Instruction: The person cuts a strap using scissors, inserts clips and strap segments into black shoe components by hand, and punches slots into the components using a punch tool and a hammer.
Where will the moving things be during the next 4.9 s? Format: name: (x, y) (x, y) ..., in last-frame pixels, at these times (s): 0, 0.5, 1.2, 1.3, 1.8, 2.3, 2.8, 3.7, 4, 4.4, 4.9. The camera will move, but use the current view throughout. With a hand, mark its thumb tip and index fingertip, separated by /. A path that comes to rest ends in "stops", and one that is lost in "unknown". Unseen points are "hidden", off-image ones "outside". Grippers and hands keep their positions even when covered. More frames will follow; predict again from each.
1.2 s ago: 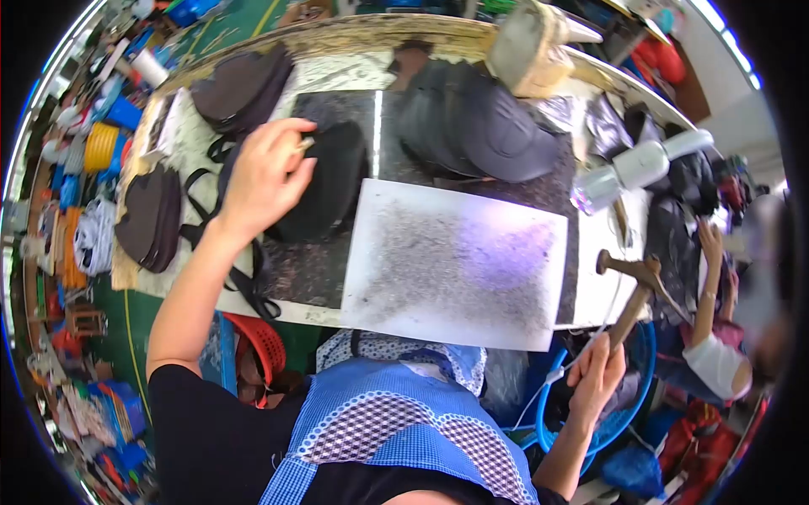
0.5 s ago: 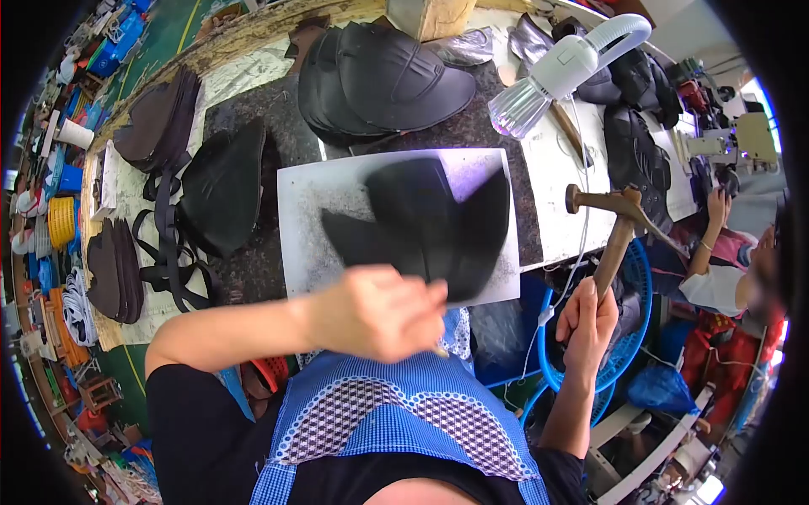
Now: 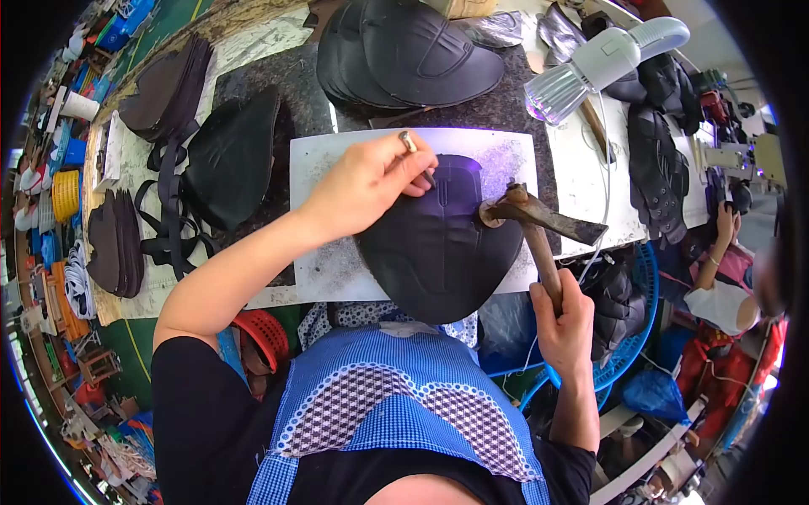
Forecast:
wooden-handled hammer: (535, 234) (534, 235) (615, 191) (611, 199) (664, 220) (623, 213) (585, 213) (618, 256) (551, 254) stops
metal slot punch: (417, 157) (414, 149) (421, 142) (426, 145) (443, 155) (377, 101) (388, 140) (362, 101) (451, 149) (462, 152) (467, 153)
black leather shoe upper: (442, 242) (442, 244) (442, 243) (442, 243) (443, 244) (450, 250) (450, 250) (450, 250) (450, 250) (460, 254) (461, 253)
white cutting board: (412, 217) (412, 217) (412, 217) (412, 217) (412, 217) (412, 217) (424, 228) (437, 227) stops
left hand: (425, 148)/(426, 164) (419, 146)/(419, 160) (430, 135)/(428, 152) (437, 141)/(432, 154) (452, 169)/(441, 160) (366, 115)/(351, 109) (380, 146)/(369, 146) (355, 131)/(352, 120) (456, 141)/(458, 151) (466, 153)/(461, 160) (470, 154)/(469, 159)
right hand: (534, 288)/(547, 296) (534, 288)/(546, 296) (578, 257)/(575, 268) (577, 262)/(573, 270) (610, 279)/(594, 286) (590, 272)/(582, 288) (540, 270)/(551, 283) (577, 295)/(577, 305) (547, 304)/(555, 315) (545, 297)/(555, 308) (544, 297)/(554, 308)

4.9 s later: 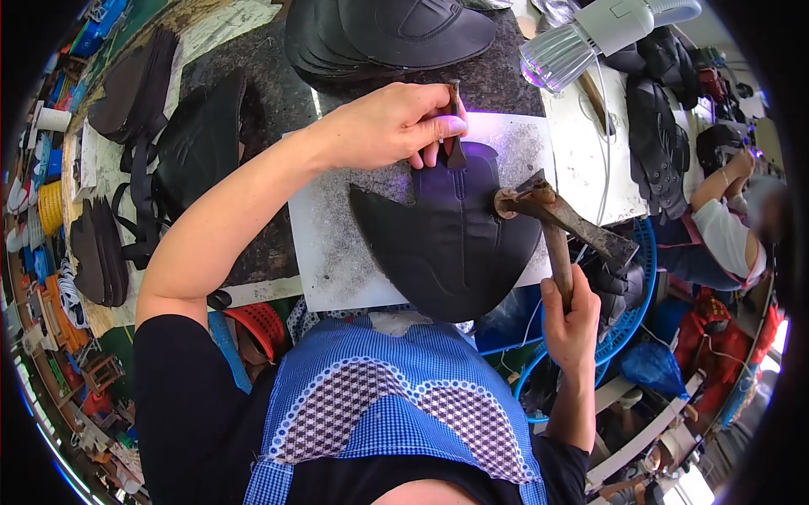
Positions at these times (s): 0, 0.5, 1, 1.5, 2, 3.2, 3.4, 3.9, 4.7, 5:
wooden-handled hammer: (552, 230) (552, 229) (658, 203) (625, 198) (574, 175) (574, 175) (574, 175) (574, 175) hidden hidden
metal slot punch: (455, 125) (456, 125) (472, 131) (413, 226) (119, 157) (62, 256) (51, 289) (143, 243) (130, 239) (131, 224)
black leather shoe upper: (453, 235) (452, 236) (453, 237) (460, 241) (275, 139) (184, 158) (178, 160) (178, 160) (178, 160) hidden
black leather shoe upper: hidden hidden hidden hidden hidden hidden outside (247, 280) (187, 228) (191, 141)
left hand: (459, 127)/(458, 132) (456, 128)/(454, 132) (463, 151)/(453, 139) (412, 233)/(390, 211) (168, 206)/(138, 192) (174, 168)/(156, 172) unknown
right hand: (544, 282)/(555, 292) (545, 282)/(556, 292) (618, 273)/(613, 292) (613, 247)/(616, 252) (638, 177)/(656, 163) unknown

